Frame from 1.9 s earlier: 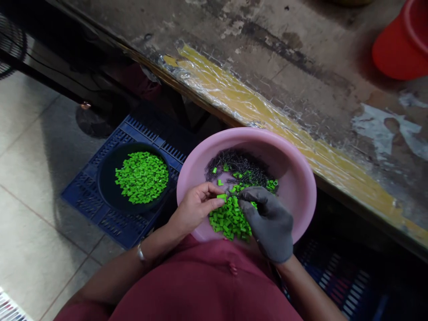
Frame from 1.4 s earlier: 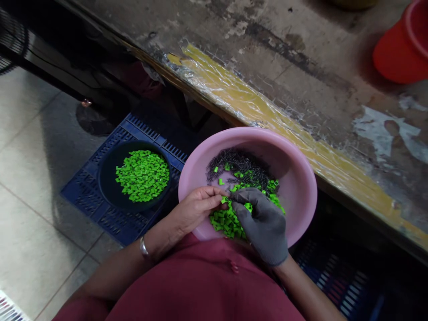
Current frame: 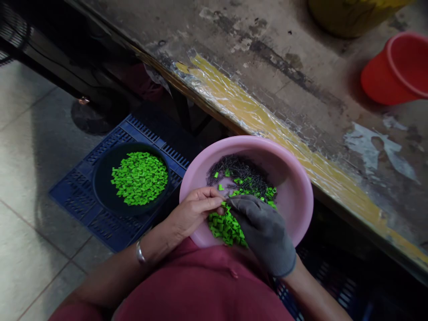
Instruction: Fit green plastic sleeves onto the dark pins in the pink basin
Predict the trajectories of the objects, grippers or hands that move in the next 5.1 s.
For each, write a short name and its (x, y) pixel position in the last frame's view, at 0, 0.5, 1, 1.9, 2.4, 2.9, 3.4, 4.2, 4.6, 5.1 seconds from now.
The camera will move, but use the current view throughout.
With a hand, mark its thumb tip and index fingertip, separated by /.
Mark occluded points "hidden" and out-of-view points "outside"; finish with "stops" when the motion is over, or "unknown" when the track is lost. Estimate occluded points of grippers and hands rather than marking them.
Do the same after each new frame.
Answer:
green plastic sleeve: (223, 203) (227, 207) (190, 227) hidden hidden hidden hidden hidden hidden hidden
dark metal pin: hidden hidden hidden hidden hidden (235, 199) (231, 202) (234, 189) (232, 196) (231, 198)
left hand: (224, 200)/(223, 204) (226, 204)/(227, 206) (184, 221)/(188, 226) (217, 220)/(220, 217) (222, 212)/(224, 218) (231, 201)/(225, 209) (229, 202)/(229, 204) (230, 192)/(224, 190) (229, 191)/(226, 196) (230, 192)/(225, 198)
right hand: (235, 209)/(225, 205) (232, 206)/(233, 214) (211, 228)/(217, 226) (209, 191)/(209, 192) (231, 187)/(224, 183) (244, 202)/(238, 202) (235, 203)/(232, 204) (243, 201)/(239, 196) (239, 203)/(231, 197) (238, 205)/(231, 199)

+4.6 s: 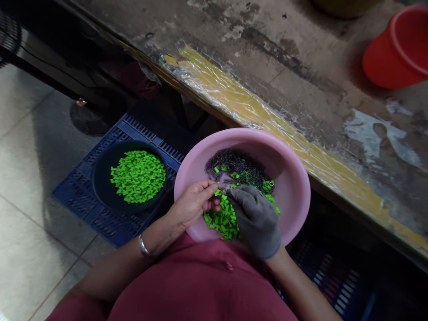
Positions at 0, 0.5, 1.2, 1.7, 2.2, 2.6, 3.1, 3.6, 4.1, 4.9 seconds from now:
green plastic sleeve: (218, 193) (219, 192) (220, 193) (223, 194) (226, 194) (227, 198) (227, 221) (132, 183) hidden hidden
dark metal pin: (226, 190) (225, 192) (224, 194) (226, 195) (230, 195) (230, 198) (230, 215) hidden hidden hidden
left hand: (222, 185)/(221, 190) (223, 186)/(220, 192) (224, 186)/(220, 197) (225, 188)/(224, 195) (228, 186)/(222, 195) (228, 191)/(225, 198) (228, 209)/(229, 216) (138, 188)/(139, 186) (214, 209)/(220, 214) (223, 196)/(222, 192)
right hand: (233, 197)/(225, 191) (232, 198)/(226, 193) (232, 200)/(226, 198) (229, 198)/(227, 201) (235, 202)/(229, 195) (235, 199)/(232, 203) (223, 216)/(231, 219) (214, 182)/(215, 182) (217, 184)/(215, 185) (233, 202)/(226, 200)

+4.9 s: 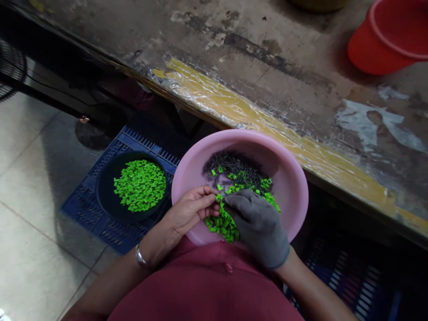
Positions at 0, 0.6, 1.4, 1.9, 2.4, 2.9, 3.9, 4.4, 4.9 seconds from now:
green plastic sleeve: (219, 198) (218, 198) (221, 199) (219, 200) (225, 203) (220, 220) hidden hidden hidden
left hand: (218, 198)/(217, 194) (216, 194)/(218, 201) (220, 199)/(219, 198) (217, 196)/(214, 203) (220, 204)/(219, 203) (211, 224)/(211, 224) (218, 222)/(222, 221) (224, 235)/(222, 222) (218, 228)/(219, 229)
right hand: (228, 203)/(221, 201) (228, 202)/(223, 203) (224, 202)/(227, 208) (229, 205)/(222, 206) (226, 205)/(225, 215) (211, 225)/(215, 220) (205, 187)/(205, 189) stops

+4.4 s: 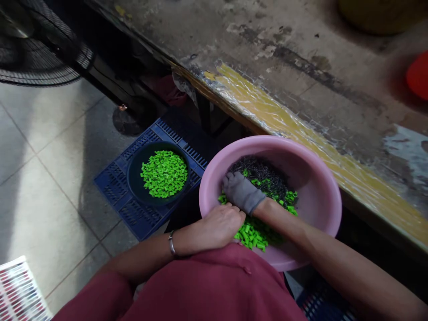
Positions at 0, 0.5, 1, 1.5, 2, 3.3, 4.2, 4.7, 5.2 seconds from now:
green plastic sleeve: hidden hidden (242, 196) (246, 198) (243, 190) (243, 203) (186, 188) hidden hidden
dark metal pin: hidden hidden (247, 190) (247, 194) (253, 193) (245, 201) hidden hidden hidden
left hand: (244, 235)/(242, 223) (239, 228)/(239, 229) (241, 199)/(243, 199) (250, 197)/(243, 196) (245, 190)/(243, 189) (249, 197)/(239, 204) (186, 180)/(187, 184) (226, 217)/(225, 219) (234, 223)/(230, 228)
right hand: (226, 188)/(226, 189) (228, 190)/(228, 190) (251, 191)/(247, 190) (251, 196)/(244, 196) (257, 197)/(252, 199) (252, 207)/(246, 208) (243, 200)/(246, 209) (229, 209)/(231, 211) (237, 214)/(233, 215)

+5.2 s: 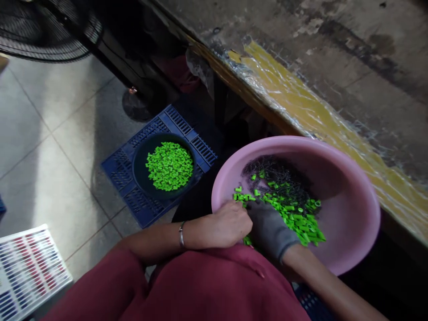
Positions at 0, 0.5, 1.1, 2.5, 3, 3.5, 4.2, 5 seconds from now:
green plastic sleeve: hidden hidden hidden (262, 205) (263, 212) (264, 214) (273, 224) (184, 182)
dark metal pin: hidden hidden hidden (281, 214) (275, 211) (270, 212) (274, 222) hidden
left hand: (246, 227)/(241, 231) (248, 230)/(245, 233) (251, 226)/(247, 225) (267, 210)/(268, 204) (265, 215)/(269, 212) (265, 213)/(263, 211) (270, 222)/(274, 228) (183, 184)/(183, 182)
right hand: (248, 216)/(243, 216) (254, 219)/(250, 222) (270, 221)/(265, 218) (289, 220)/(283, 218) (282, 216)/(273, 214) (279, 216)/(269, 212) (282, 233)/(276, 219) (263, 194)/(269, 203)

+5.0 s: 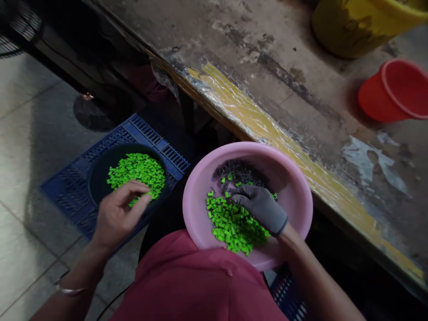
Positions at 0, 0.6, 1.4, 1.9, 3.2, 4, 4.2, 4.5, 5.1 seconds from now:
green plastic sleeve: hidden hidden hidden hidden (226, 209) (234, 209) stops
dark metal pin: hidden hidden hidden hidden (232, 198) (243, 209) (241, 210) stops
left hand: (149, 197)/(148, 195) (226, 233)/(230, 231) (226, 230)/(223, 227) (233, 245)/(231, 230) (229, 203)/(227, 202) (236, 205)/(231, 206) (239, 206)/(232, 209) (241, 210)/(233, 215) (239, 208)/(234, 212)
right hand: (229, 195)/(236, 203) (217, 192)/(216, 193) (210, 197)/(212, 196) (217, 191)/(216, 191) (239, 204)/(230, 200) (249, 214)/(241, 211) (247, 215)/(239, 214) (246, 218)/(238, 215) (241, 212)/(238, 216)

